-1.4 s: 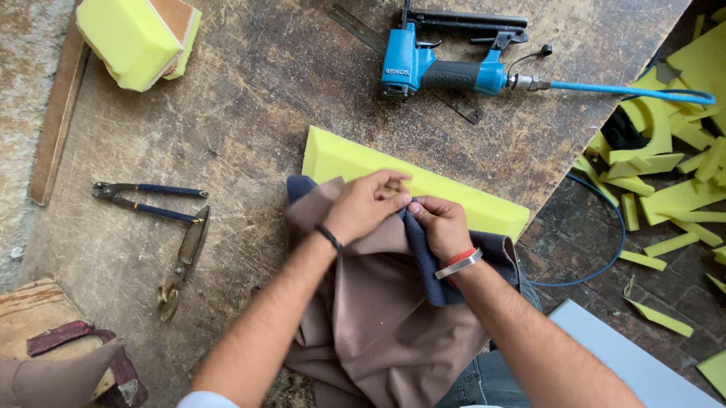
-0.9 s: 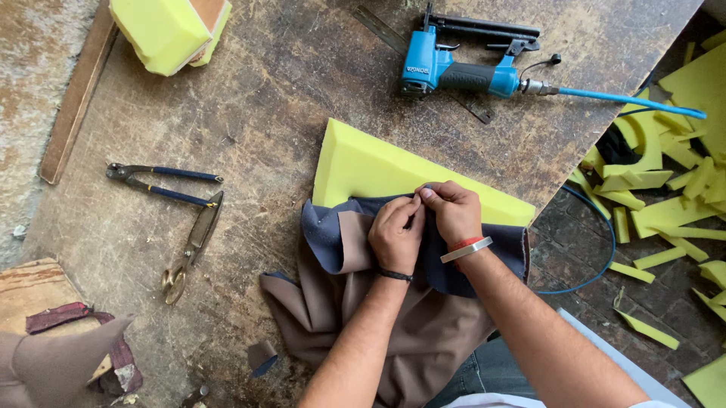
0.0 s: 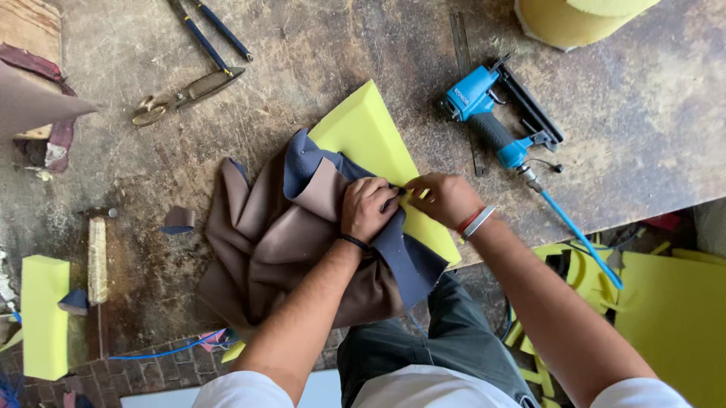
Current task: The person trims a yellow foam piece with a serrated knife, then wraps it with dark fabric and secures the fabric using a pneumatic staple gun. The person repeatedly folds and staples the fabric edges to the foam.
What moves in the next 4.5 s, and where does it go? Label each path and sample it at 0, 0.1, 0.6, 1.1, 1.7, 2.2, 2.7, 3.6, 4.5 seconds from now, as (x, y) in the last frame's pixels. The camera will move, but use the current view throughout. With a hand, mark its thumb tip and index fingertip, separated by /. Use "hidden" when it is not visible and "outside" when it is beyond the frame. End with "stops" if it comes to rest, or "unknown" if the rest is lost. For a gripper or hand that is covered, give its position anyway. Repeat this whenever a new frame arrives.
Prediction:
brown fabric with dark blue backing: (312, 244) (310, 239) (304, 238) (301, 238) (298, 234) (298, 232) (303, 229) stops
blue pneumatic staple gun: (497, 116) (497, 116) (497, 116) (497, 116) (472, 90) (405, 159) (403, 164) (378, 177) (381, 167)
left hand: (396, 196)/(392, 194) (395, 197)/(391, 193) (398, 190)/(390, 193) (397, 189)/(396, 184) (401, 179)/(392, 188) (403, 176)/(399, 182) (406, 176)/(403, 183) (408, 170)/(403, 169) (407, 174)/(405, 172)
right hand: (411, 201)/(407, 186) (404, 198)/(402, 181) (411, 183)/(407, 177) (408, 178)/(407, 174) (484, 127)/(500, 80) (456, 166)/(466, 145) (461, 161)/(472, 141) (458, 158)/(462, 149) (451, 162)/(460, 146)

